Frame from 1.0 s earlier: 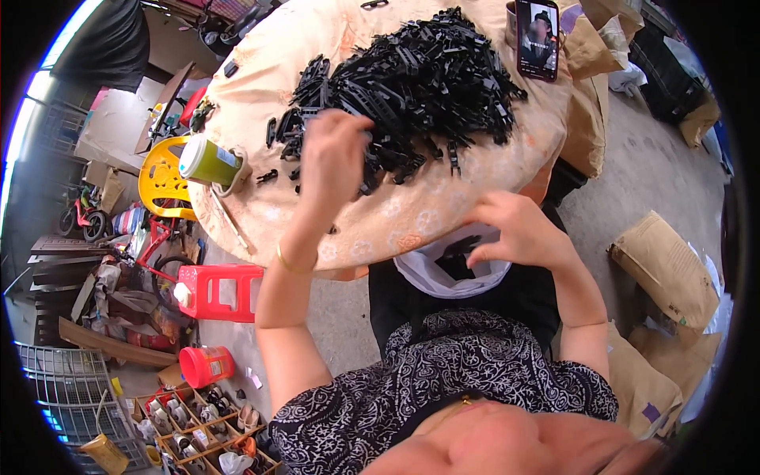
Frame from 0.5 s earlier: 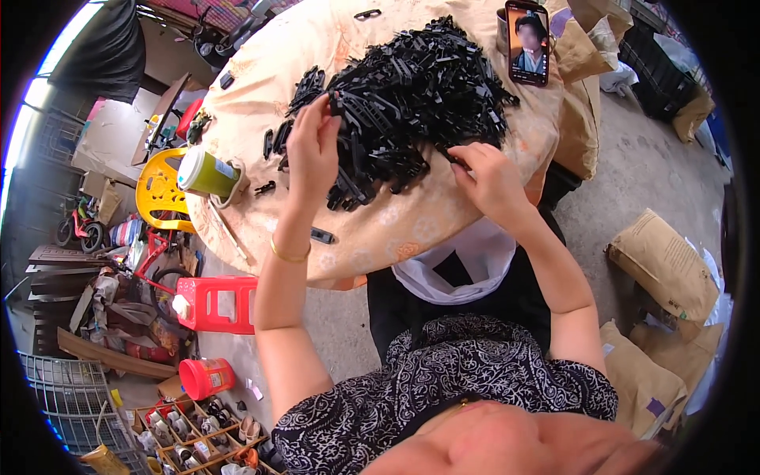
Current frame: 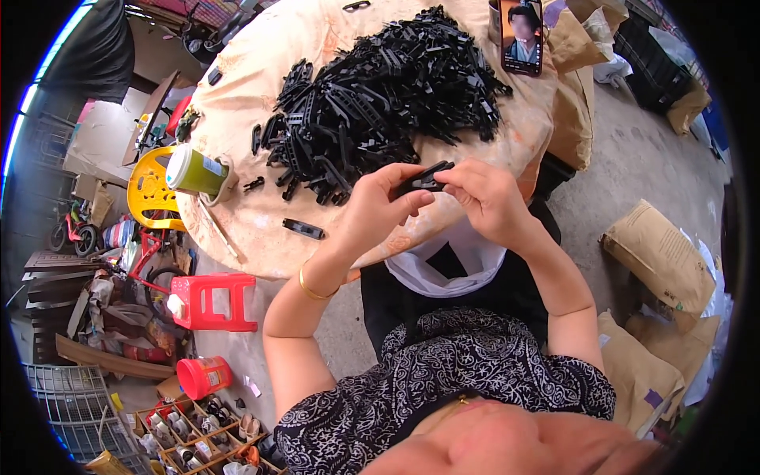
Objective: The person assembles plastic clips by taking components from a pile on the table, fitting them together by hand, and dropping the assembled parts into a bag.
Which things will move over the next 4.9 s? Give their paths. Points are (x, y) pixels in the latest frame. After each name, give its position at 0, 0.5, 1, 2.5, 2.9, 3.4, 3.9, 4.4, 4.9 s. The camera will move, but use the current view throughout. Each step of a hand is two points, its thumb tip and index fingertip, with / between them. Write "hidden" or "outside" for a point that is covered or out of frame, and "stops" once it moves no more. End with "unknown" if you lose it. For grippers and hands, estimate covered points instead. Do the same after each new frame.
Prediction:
narrow black plastic clip half: (432, 185) (439, 199) (457, 211) hidden hidden hidden hidden hidden hidden
wide black plastic clip half: (420, 178) (426, 189) (455, 206) hidden hidden hidden hidden hidden hidden
wide black plastic clip half: hidden hidden hidden (414, 163) (427, 173) (423, 183) (427, 191) hidden hidden
narrow black plastic clip half: hidden hidden hidden (427, 163) (436, 182) (439, 193) (441, 196) hidden hidden
left hand: (423, 186)/(425, 177) (422, 206)/(427, 179) (427, 210)/(432, 186) (406, 165)/(417, 154) (413, 167)/(425, 164) (422, 197)/(423, 171) (424, 208)/(429, 186) (356, 157)/(336, 160) (391, 173)/(392, 160)
right hand: (450, 189)/(440, 176) (441, 211)/(436, 178) (458, 219)/(456, 195) (436, 182)/(430, 167) (443, 190)/(438, 167) (440, 202)/(437, 171) (448, 210)/(447, 187) (422, 183)/(428, 166) (459, 156)/(446, 134)

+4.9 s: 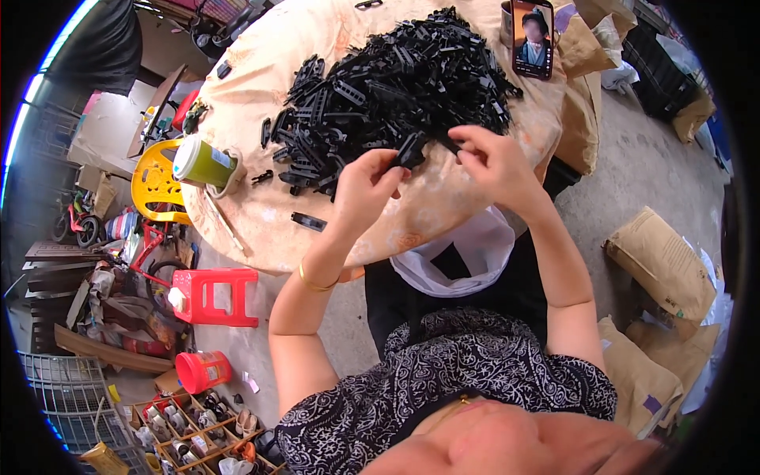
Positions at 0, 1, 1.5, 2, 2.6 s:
wide black plastic clip half: (407, 152) (438, 179) (436, 192) (461, 234) hidden
narrow black plastic clip half: (448, 142) (450, 189) (445, 197) (463, 238) hidden
left hand: (401, 170)/(402, 158) (431, 196)/(430, 171) (436, 206)/(437, 181) (415, 189)/(419, 161) (350, 123)/(338, 111)
right hand: (469, 156)/(457, 134) (452, 193)/(457, 166) (453, 207)/(451, 183) (477, 241)/(472, 220) (423, 168)/(417, 160)

